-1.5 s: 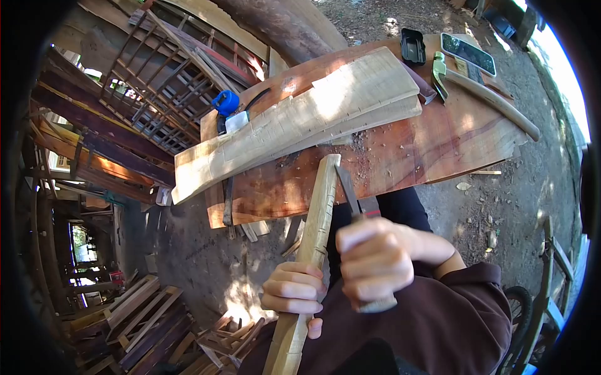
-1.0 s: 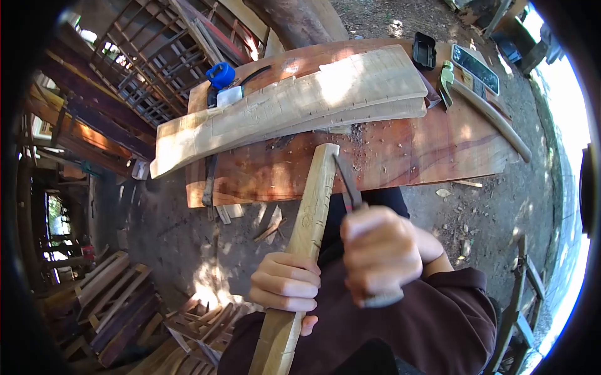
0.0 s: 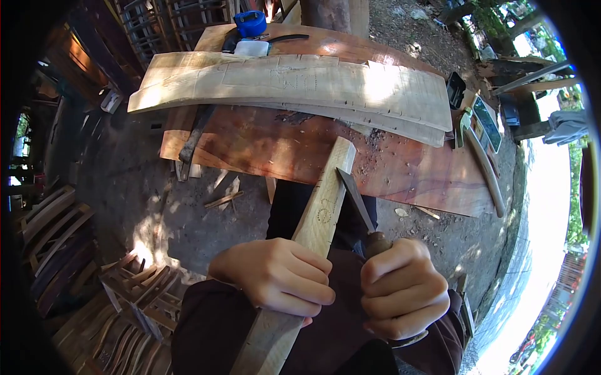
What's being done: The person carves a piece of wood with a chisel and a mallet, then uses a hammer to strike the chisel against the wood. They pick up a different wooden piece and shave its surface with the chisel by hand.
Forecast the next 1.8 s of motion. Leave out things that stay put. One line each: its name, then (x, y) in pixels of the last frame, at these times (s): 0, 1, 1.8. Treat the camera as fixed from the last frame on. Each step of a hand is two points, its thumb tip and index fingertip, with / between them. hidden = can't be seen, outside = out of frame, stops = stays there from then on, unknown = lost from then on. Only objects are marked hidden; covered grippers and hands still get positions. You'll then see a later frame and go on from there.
long pale wooden piece with a knot hole: (308, 242) (311, 243) (315, 171)
wooden-handled chisel: (375, 238) (373, 203) (497, 213)
left hand: (315, 315)/(308, 304) (316, 314)/(311, 305) (169, 261)/(243, 205)
right hand: (373, 323)/(372, 314) (362, 286)/(372, 274) (510, 249)/(502, 226)

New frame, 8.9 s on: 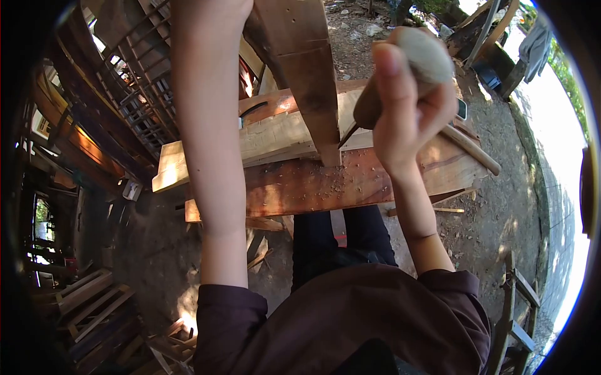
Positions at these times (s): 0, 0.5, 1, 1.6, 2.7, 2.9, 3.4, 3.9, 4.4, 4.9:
long pale wooden piece with a knot hole: hidden hidden hidden (298, 54) (195, 176) (217, 225) (232, 244) (304, 192) (326, 187) (332, 187)
wooden-handled chisel: (374, 101) (359, 97) (369, 103) (369, 100) (438, 160) (385, 185) (323, 200) (415, 171) (423, 169) (489, 196)
right hand: (354, 57)/(371, 46) (316, 82)/(341, 57) (338, 70)/(359, 47) (336, 76)/(359, 51) (402, 170)/(420, 132) (370, 201)/(378, 168) (333, 209)/(313, 182) (410, 183)/(407, 159) (418, 183)/(417, 160) (475, 206)/(485, 183)

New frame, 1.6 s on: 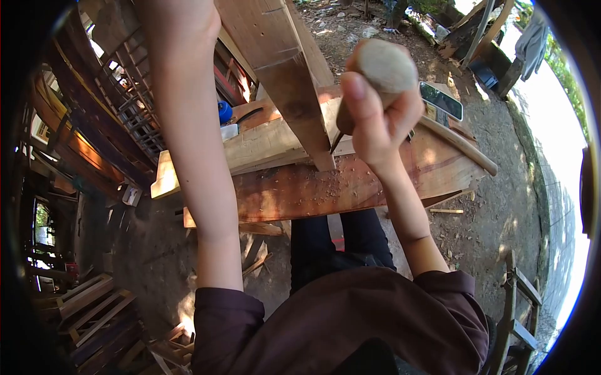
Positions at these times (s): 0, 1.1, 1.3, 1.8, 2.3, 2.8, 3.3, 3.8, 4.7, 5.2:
long pale wooden piece with a knot hole: (280, 67) (189, 188) (214, 235) (241, 251) (314, 197) (325, 198) stops
wooden-handled chisel: (355, 108) (429, 164) (378, 189) (317, 205) (410, 174) (419, 172) (484, 199) (411, 172) (412, 179) (404, 181)
claw hammer with green head: (449, 135) (449, 135) (449, 135) (449, 135) (449, 135) (449, 135) (449, 135) (449, 135) (449, 135) (435, 128)
right hand: (321, 85)/(345, 58) (392, 176)/(411, 137) (363, 206)/(370, 173) (328, 214)/(307, 187) (406, 187)/(402, 163) (413, 186)/(412, 163) (469, 208)/(480, 185) (474, 162)/(454, 148) (452, 189)/(456, 158) (455, 144)/(452, 128)

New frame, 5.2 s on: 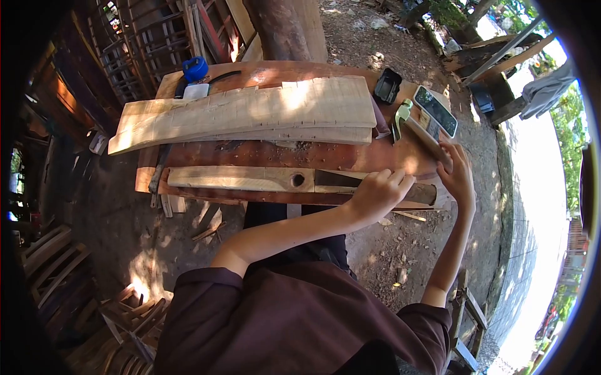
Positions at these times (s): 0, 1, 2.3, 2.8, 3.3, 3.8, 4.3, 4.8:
wooden-handled chisel: (377, 187) (381, 186) (353, 186) (333, 183) (310, 182) (290, 179) (277, 183) (257, 182)
claw hammer with green head: (429, 142) (485, 270) (435, 243) (425, 241) (409, 234) (399, 228) (389, 233) (399, 246)
left hand: (396, 193)/(404, 184) (403, 201)/(409, 181) (376, 202)/(383, 183) (362, 197)/(364, 180) (343, 195)/(338, 179) (327, 186)/(317, 172) (310, 187)/(301, 173) (289, 183)/(278, 170)
right hand: (441, 162)/(443, 144) (478, 255)/(477, 257) (422, 246)/(426, 246) (406, 241)/(411, 240) (388, 234)/(395, 233) (374, 231)/(381, 230) (365, 234)/(374, 230) (368, 238)/(376, 236)

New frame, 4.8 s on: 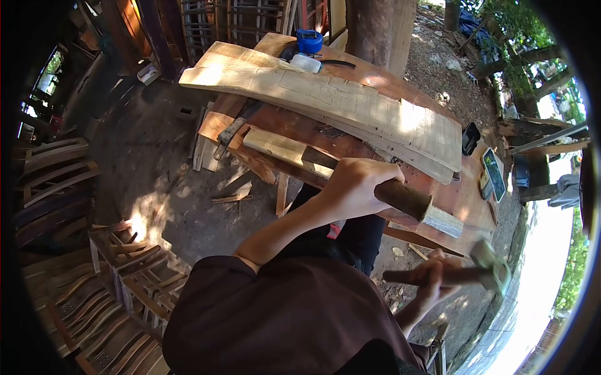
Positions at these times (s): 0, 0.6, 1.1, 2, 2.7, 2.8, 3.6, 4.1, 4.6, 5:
wooden-handled chisel: (368, 182) (333, 166) (325, 168) (312, 156) (349, 173) (347, 173) (338, 175) (327, 161) (312, 155) (309, 155)
claw hammer with green head: (455, 277) (412, 246) (410, 244) (427, 260) (448, 273) (429, 257) (440, 257) (427, 243) (411, 233) (401, 230)
left hand: (395, 195)/(396, 180) (367, 184)/(363, 168) (350, 181)/(345, 165) (343, 171)/(338, 155) (380, 187)/(375, 175) (381, 188)/(375, 176) (366, 190)/(360, 174) (360, 179)/(356, 162) (344, 172)/(340, 154) (332, 166)/(331, 149)
right hand: (436, 263)/(439, 263) (393, 241)/(396, 247) (392, 236)/(395, 241) (408, 248)/(415, 250) (433, 262)/(430, 267) (411, 252)/(410, 257) (414, 253)/(419, 250) (405, 242)/(411, 241) (392, 233)/(397, 234) (381, 230)/(386, 230)

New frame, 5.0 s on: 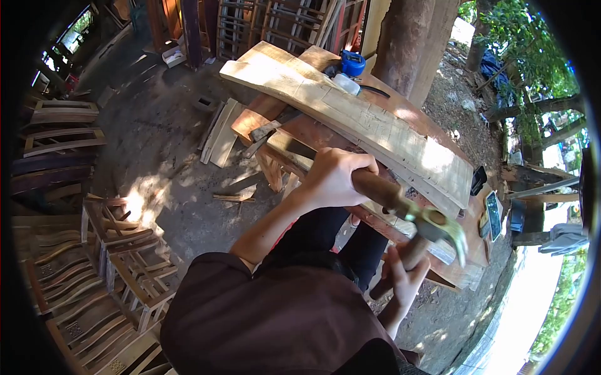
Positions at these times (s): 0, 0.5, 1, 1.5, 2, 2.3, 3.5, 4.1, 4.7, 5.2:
wooden-handled chisel: (343, 172) (334, 168) (391, 219) (400, 225) stops
claw hammer with green head: (413, 253) (405, 250) (449, 269) (457, 277) (464, 272) (470, 265) (472, 263) (473, 260) (462, 264) (453, 268)
left hand: (365, 187)/(368, 172) (357, 181)/(356, 165) (412, 239)/(422, 223) (414, 356)/(422, 330) outside outside outside outside outside outside
right hand: (396, 250)/(400, 251) (390, 244)/(392, 250) (422, 259)/(434, 243) (436, 267)/(447, 250) (433, 267)/(444, 249) (432, 266)/(442, 247) stops

